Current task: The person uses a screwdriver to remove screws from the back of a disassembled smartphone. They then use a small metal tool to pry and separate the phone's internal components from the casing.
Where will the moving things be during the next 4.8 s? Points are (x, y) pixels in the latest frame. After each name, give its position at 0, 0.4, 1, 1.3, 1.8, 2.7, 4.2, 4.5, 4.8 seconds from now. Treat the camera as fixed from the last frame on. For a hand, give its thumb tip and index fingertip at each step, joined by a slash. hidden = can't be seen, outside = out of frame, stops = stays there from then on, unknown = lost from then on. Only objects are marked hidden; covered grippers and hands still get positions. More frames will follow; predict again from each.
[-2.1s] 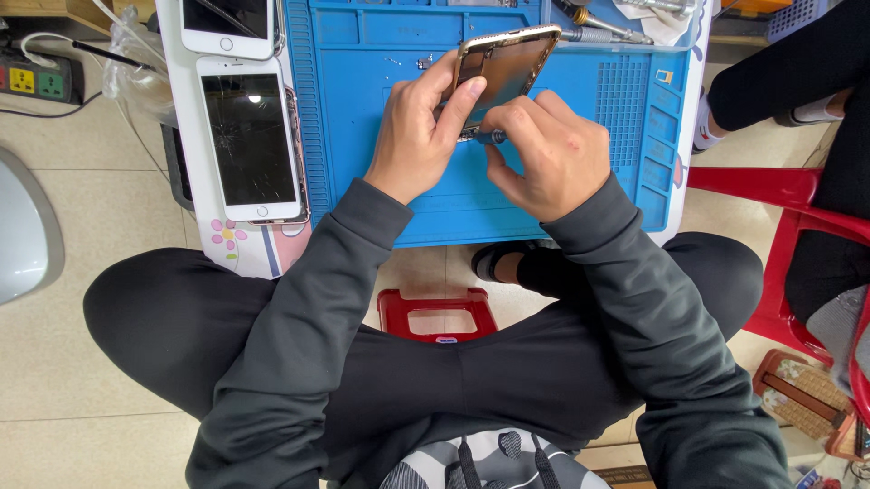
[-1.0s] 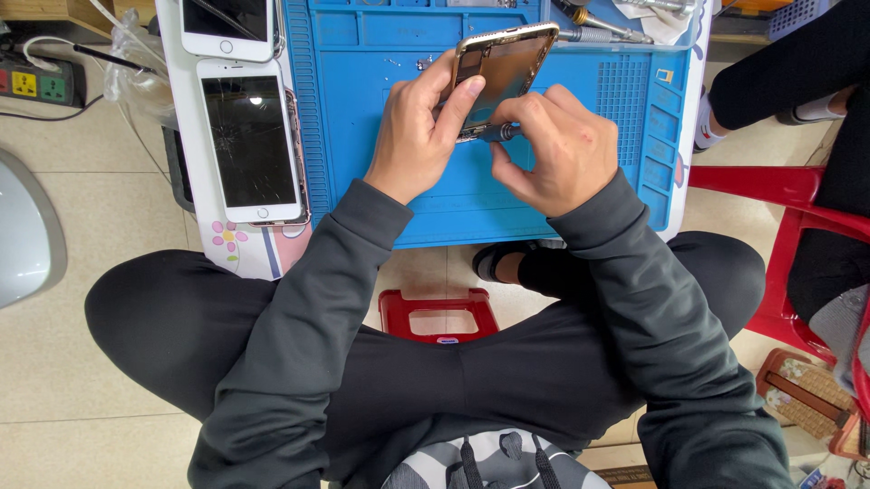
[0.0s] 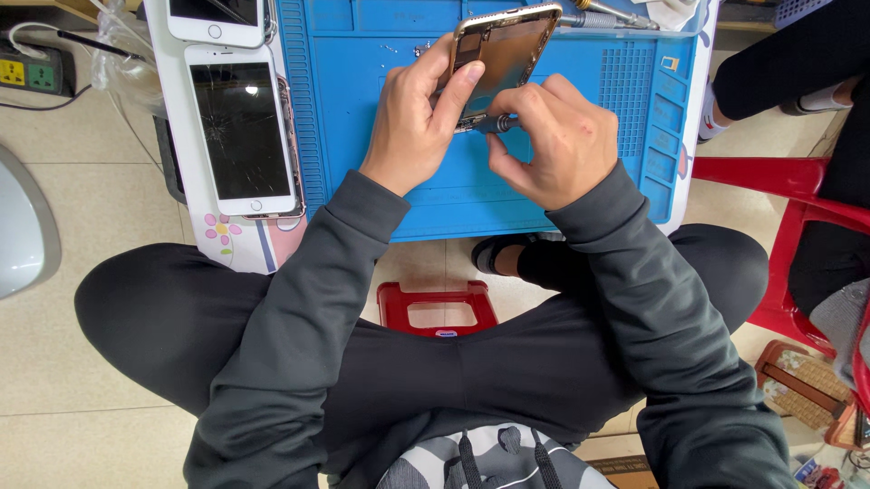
silver precision screwdriver: (504, 124) (505, 122) (519, 114) (518, 114) (515, 116) stops
right hand: (497, 128)/(499, 115) (499, 127)/(500, 114) (512, 120)/(516, 101) (509, 120)/(515, 103) (508, 122)/(511, 106) (506, 122)/(509, 106) stops

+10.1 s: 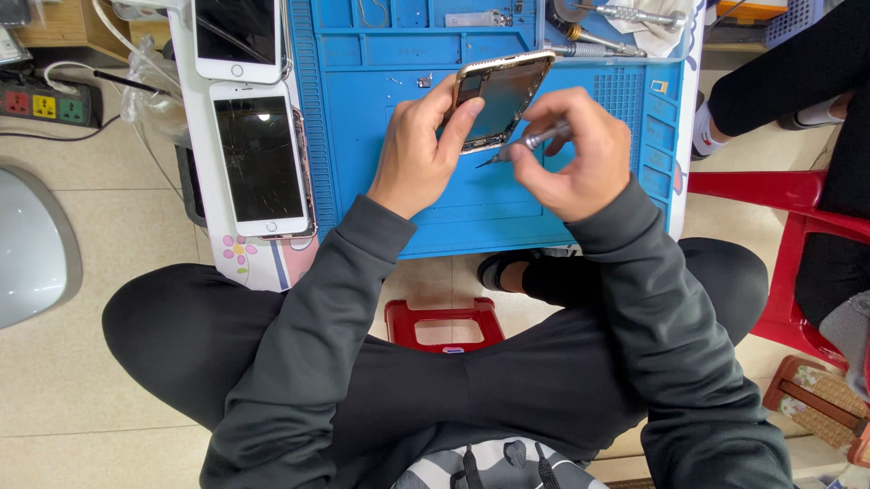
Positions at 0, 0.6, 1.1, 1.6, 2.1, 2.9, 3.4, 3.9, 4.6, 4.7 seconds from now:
gold opened smartphone casing: (495, 99) (500, 113) (503, 124) (499, 119) (491, 125) (506, 121) (509, 123) (508, 124) stops
silver precision screwdriver: (530, 143) (595, 115) (583, 100) (574, 99) (570, 108) (592, 105) (596, 101) (595, 105) (591, 109) (591, 111)
left hand: (477, 103)/(490, 87) (484, 124)/(488, 118) (477, 121)/(488, 128) (486, 118)/(489, 113) (490, 119)/(491, 105) (514, 118)/(524, 104) (518, 131)/(527, 107) (517, 131)/(526, 114) (514, 129)/(521, 125) (517, 131)/(521, 126)
right hand: (514, 142)/(531, 119) (608, 104)/(633, 107) (607, 78)/(625, 89) (590, 88)/(606, 92) (587, 94)/(600, 100) (612, 89)/(626, 96) (616, 81)/(625, 86) (610, 86)/(623, 89) (604, 84)/(622, 94) (603, 84)/(624, 95)

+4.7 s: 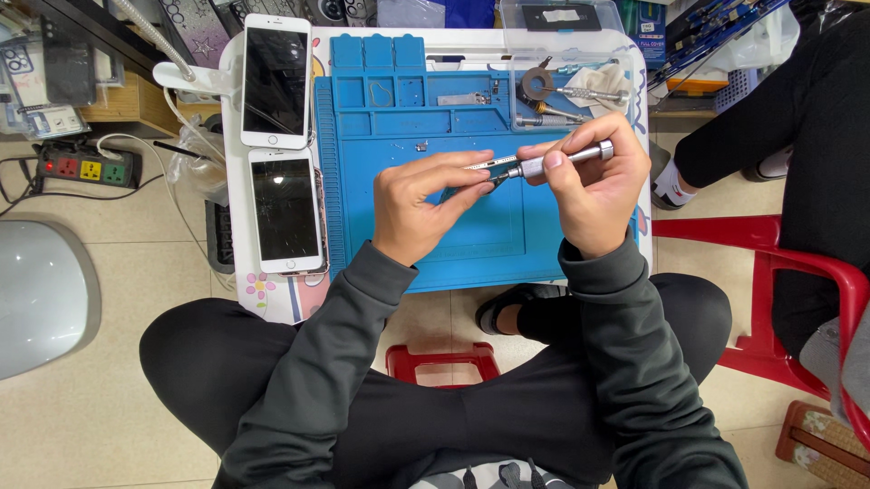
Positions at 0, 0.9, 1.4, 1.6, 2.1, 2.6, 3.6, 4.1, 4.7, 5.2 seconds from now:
gold opened smartphone casing: (478, 178) (476, 179) (477, 176) (487, 176) (477, 162) stops
silver precision screwdriver: (544, 164) (545, 165) (543, 168) (552, 163) (537, 182) (500, 196) (489, 189) stops
left hand: (489, 180)/(492, 176) (492, 178)/(490, 176) (492, 180)/(490, 169) (472, 169)/(494, 153) (463, 160)/(479, 134) (459, 156)/(470, 130) stops
right hand: (549, 145)/(568, 152) (547, 148)/(567, 156) (544, 152)/(563, 157) (556, 147)/(573, 156) (548, 163)/(554, 166) (496, 188)/(508, 187) (486, 181)/(489, 183) stops

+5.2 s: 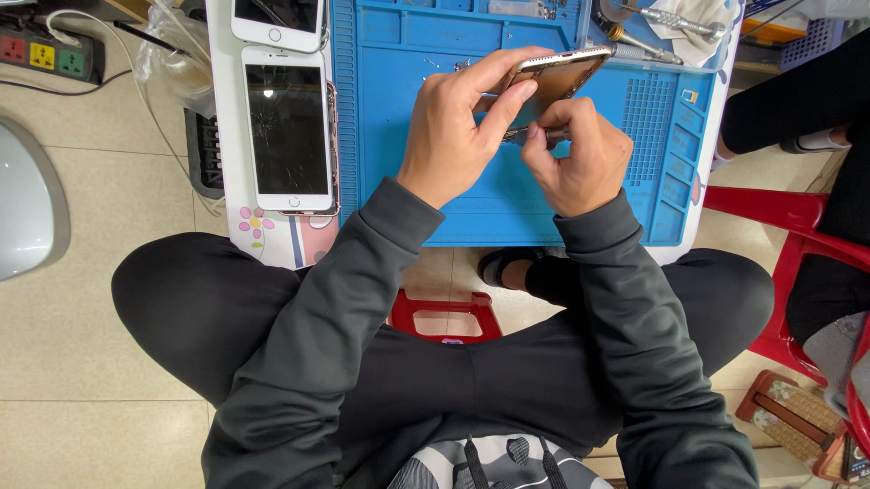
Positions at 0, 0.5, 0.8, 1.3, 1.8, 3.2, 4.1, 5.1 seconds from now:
right hand: (538, 123)/(546, 127) (538, 123)/(547, 127) (538, 122)/(548, 126) (537, 122)/(550, 126) (539, 122)/(548, 126) (538, 123)/(545, 126) (537, 123)/(542, 128) (523, 117)/(526, 112)

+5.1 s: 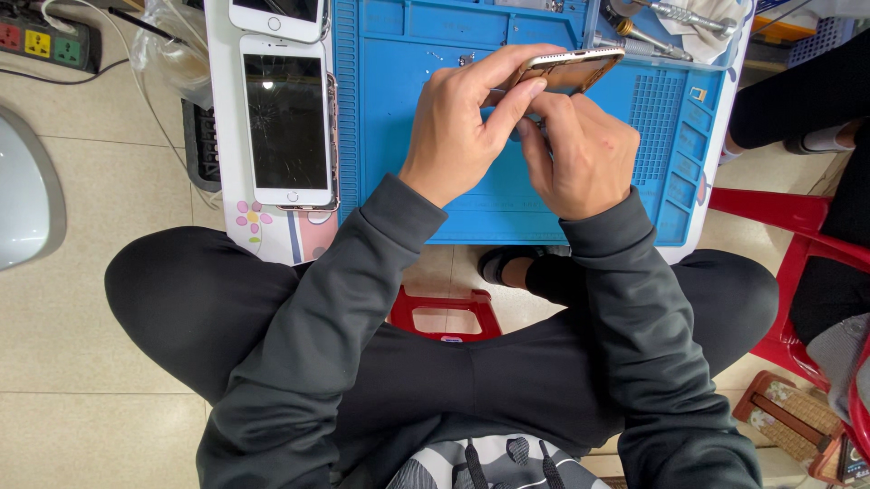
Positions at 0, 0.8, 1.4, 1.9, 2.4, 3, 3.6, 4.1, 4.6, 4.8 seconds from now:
gold opened smartphone casing: (560, 82) (560, 80) (560, 81) (555, 78) (532, 69) (531, 31) (594, 79) (569, 66) (563, 81) (563, 87)
silver precision screwdriver: (536, 125) hidden hidden hidden (636, 114) (592, 183) (621, 202) (629, 205) (629, 209) (630, 213)
left hand: (535, 79)/(559, 55) (537, 79)/(556, 54) (537, 80)/(556, 53) (535, 78)/(554, 45) (511, 72)/(524, 21) (506, 42)/outside (569, 103)/(565, 78) (543, 80)/(531, 49) (536, 79)/(526, 35) (538, 80)/(528, 36)
right hand: (529, 112)/(532, 107) (538, 109)/(533, 102) (538, 107)/(534, 105) (545, 109)/(533, 103) (665, 101)/(657, 89) (609, 164)/(582, 183) (575, 194)/(581, 228) (588, 197)/(572, 212) (585, 201)/(578, 223) (583, 208)/(578, 227)

